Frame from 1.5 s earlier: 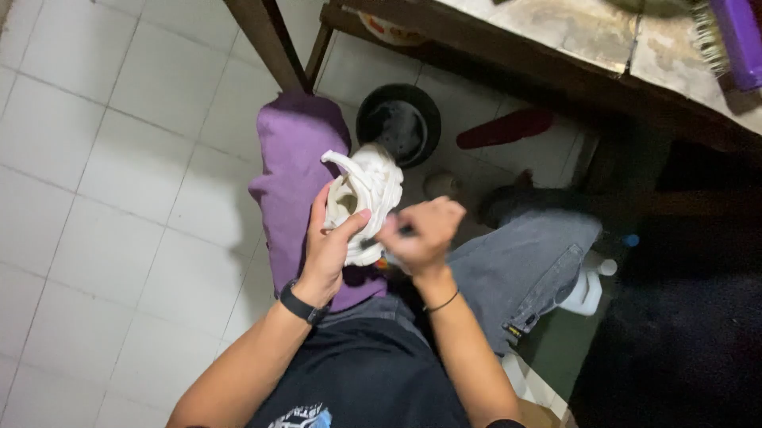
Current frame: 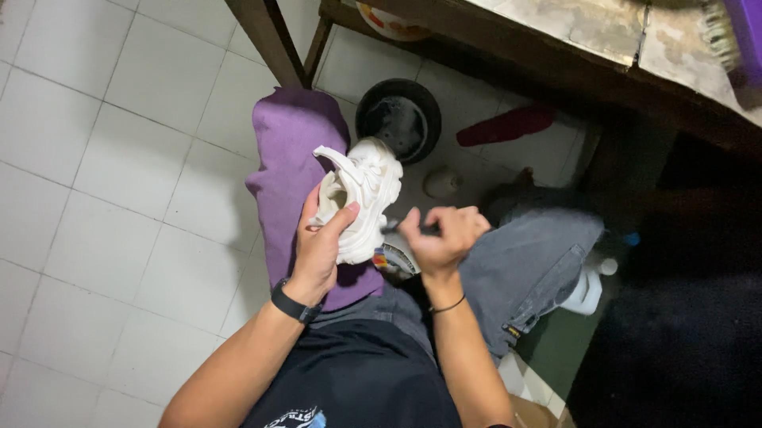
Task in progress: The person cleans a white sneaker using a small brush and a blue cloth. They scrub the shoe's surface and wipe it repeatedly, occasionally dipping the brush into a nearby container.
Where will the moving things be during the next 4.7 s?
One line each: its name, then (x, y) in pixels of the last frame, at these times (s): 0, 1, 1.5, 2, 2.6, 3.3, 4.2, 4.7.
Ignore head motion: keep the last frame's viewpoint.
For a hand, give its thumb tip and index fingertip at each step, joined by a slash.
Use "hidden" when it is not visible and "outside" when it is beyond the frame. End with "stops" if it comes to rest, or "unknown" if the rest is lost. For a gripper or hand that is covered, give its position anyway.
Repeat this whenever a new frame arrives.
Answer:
white sneaker: (362, 200) (362, 205) (367, 209) (365, 219) (358, 231) (356, 230) (367, 223) (368, 214)
small black brush: (419, 227) (416, 231) (401, 232) (422, 214) (448, 184) (436, 198) (423, 215) (404, 228)
left hand: (359, 204)/(329, 177) (347, 215)/(329, 184) (356, 218)/(334, 183) (349, 230)/(334, 192) (323, 240)/(331, 201) (325, 238)/(333, 202) (350, 228)/(338, 197) (355, 224)/(335, 193)
right hand: (414, 211)/(427, 230) (402, 211)/(420, 230) (391, 212)/(412, 231) (405, 195)/(430, 213) (443, 166)/(452, 183) (425, 180)/(443, 194) (404, 197)/(430, 212) (388, 209)/(410, 222)

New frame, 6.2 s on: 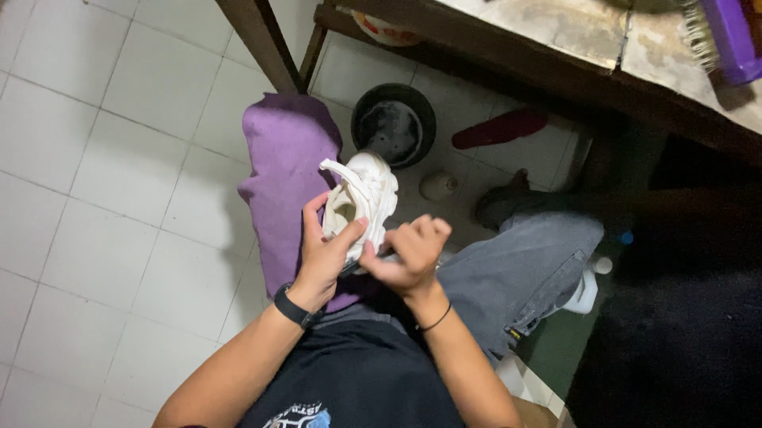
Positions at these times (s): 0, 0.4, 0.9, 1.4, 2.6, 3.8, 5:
white sneaker: (362, 204) (362, 213) (364, 213) (362, 211) (363, 218) (338, 235) (300, 188)
small black brush: (379, 256) (412, 237) (410, 242) (400, 258) (421, 218) (629, 113) hidden
crumpled blue cloth: outside outside outside outside outside outside (291, 230)
left hand: (368, 219)/(331, 193) (364, 222)/(330, 196) (356, 222)/(327, 197) (348, 219)/(327, 194) (343, 227)/(330, 201) (295, 259)/(318, 196) (279, 213)/(279, 183)
right hand: (368, 238)/(389, 256) (400, 220)/(416, 237) (398, 225)/(413, 244) (384, 241)/(402, 260) (413, 200)/(429, 222) (698, 164)/(677, 165) (297, 268)/(298, 239)

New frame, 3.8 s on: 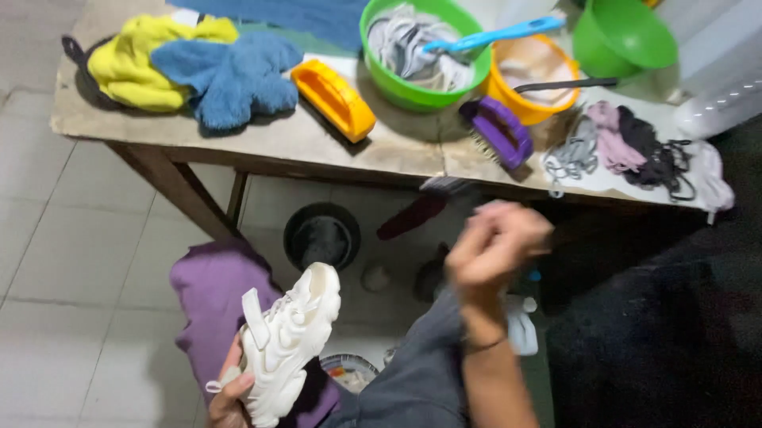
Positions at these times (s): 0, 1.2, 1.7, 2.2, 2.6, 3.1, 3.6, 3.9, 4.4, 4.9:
white sneaker: (286, 341) (244, 310) (261, 340) (276, 342) (277, 354) (287, 327) (288, 309) (297, 307) (276, 343) (245, 313)
small black brush: (467, 193) hidden (552, 80) stops
crumpled blue cloth: (232, 76) (247, 347) (296, 308) (314, 321) (329, 272) (326, 283) (341, 289) (340, 319) (325, 318) (261, 81)
left hand: (250, 375)/(261, 313) (228, 338)/(224, 312) (248, 346)/(239, 317) (252, 365)/(246, 324) (239, 387)/(254, 332) (274, 337)/(254, 301) (279, 309)/(259, 285) (248, 298)/(274, 275) (243, 332)/(220, 282) (225, 340)/(218, 287)
right hand: (495, 219)/(486, 222) (254, 384)/(249, 358) (292, 333)/(304, 319) (312, 315)/(330, 308) (335, 282)/(345, 285) (316, 308)/(335, 316) (345, 278)/(356, 285) (291, 363)/(325, 326) (297, 300)/(308, 286) (225, 78)/(281, 28)

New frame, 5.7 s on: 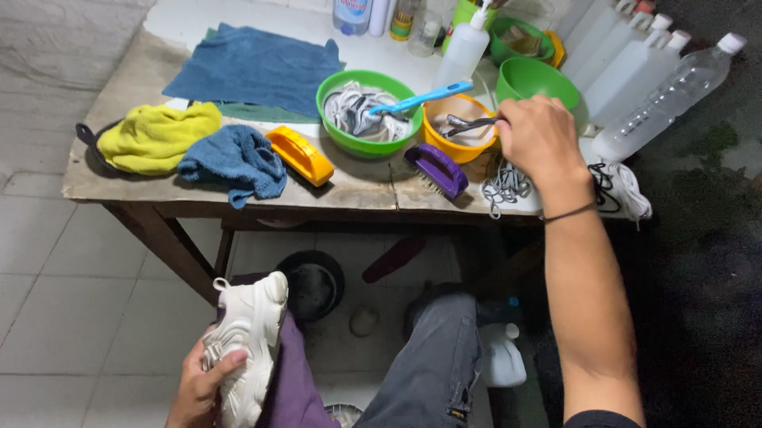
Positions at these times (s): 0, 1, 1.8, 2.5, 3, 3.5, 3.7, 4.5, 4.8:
white sneaker: (248, 345) (272, 365) (268, 369) (277, 359) (283, 363) (286, 365) (286, 363) (283, 366) (281, 370)
small black brush: (482, 124) (316, 311) (312, 321) (303, 351) (308, 362) (317, 370) (290, 415) (305, 409) (327, 366)
left hand: (242, 351)/(236, 328) (272, 336)/(257, 340) (270, 339)/(258, 338) (277, 334)/(263, 341) (283, 335)/(267, 343) (288, 337)/(271, 346) (290, 338)/(272, 346) (285, 340)/(263, 347) (281, 339)/(261, 351)
right hand: (499, 121)/(506, 123) (304, 303)/(315, 310) (301, 313)/(307, 317) (289, 347)/(303, 349) (297, 352)/(308, 361) (311, 357)/(317, 371) (282, 401)/(298, 410) (298, 392)/(309, 407) (317, 354)/(328, 365)

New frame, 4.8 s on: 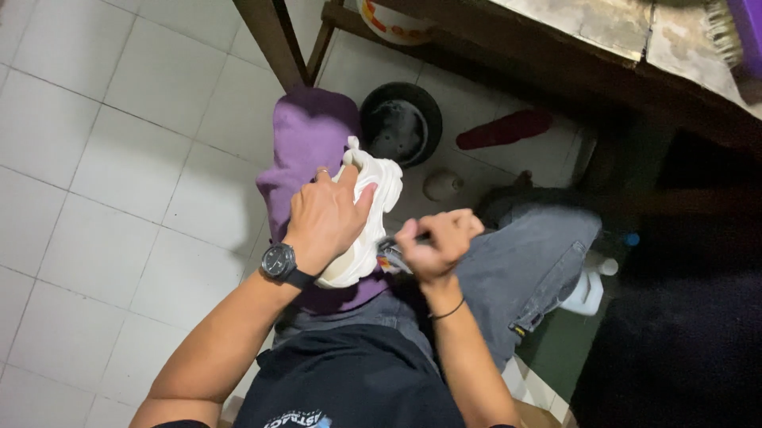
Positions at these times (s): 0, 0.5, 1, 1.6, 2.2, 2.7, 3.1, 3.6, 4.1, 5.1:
white sneaker: (364, 221) (363, 220) (358, 219) stops
small black brush: (417, 239) (419, 230) (428, 197) (426, 172) (410, 170) (415, 151) (412, 153) (426, 163) (421, 186) (423, 184)
right hand: (410, 222)/(418, 239) (412, 213)/(423, 229) (425, 182)/(432, 199) (421, 156)/(421, 170) (394, 158)/(406, 165) (404, 140)/(414, 145) (397, 144)/(409, 149) (416, 154)/(422, 160) (408, 170)/(422, 185) (419, 168)/(422, 186)

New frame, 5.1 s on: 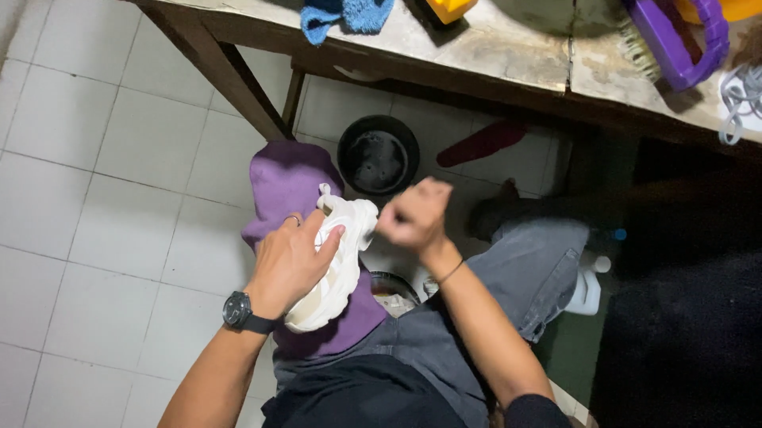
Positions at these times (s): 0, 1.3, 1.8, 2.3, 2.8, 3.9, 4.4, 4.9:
small black brush: (396, 219) (385, 262) (387, 254) (390, 257) (390, 264) (376, 303) (381, 294) (383, 288)
left hand: (341, 230)/(317, 236) (337, 231)/(314, 236) (342, 232)/(318, 236) (344, 233)/(321, 238) (345, 233)/(324, 235) stops
right hand: (391, 204)/(396, 221) (377, 246)/(382, 265) (382, 239)/(390, 252) (383, 242)/(393, 255) (382, 249)/(391, 261) (370, 284)/(377, 302) (375, 274)/(382, 290) (383, 273)/(390, 286)

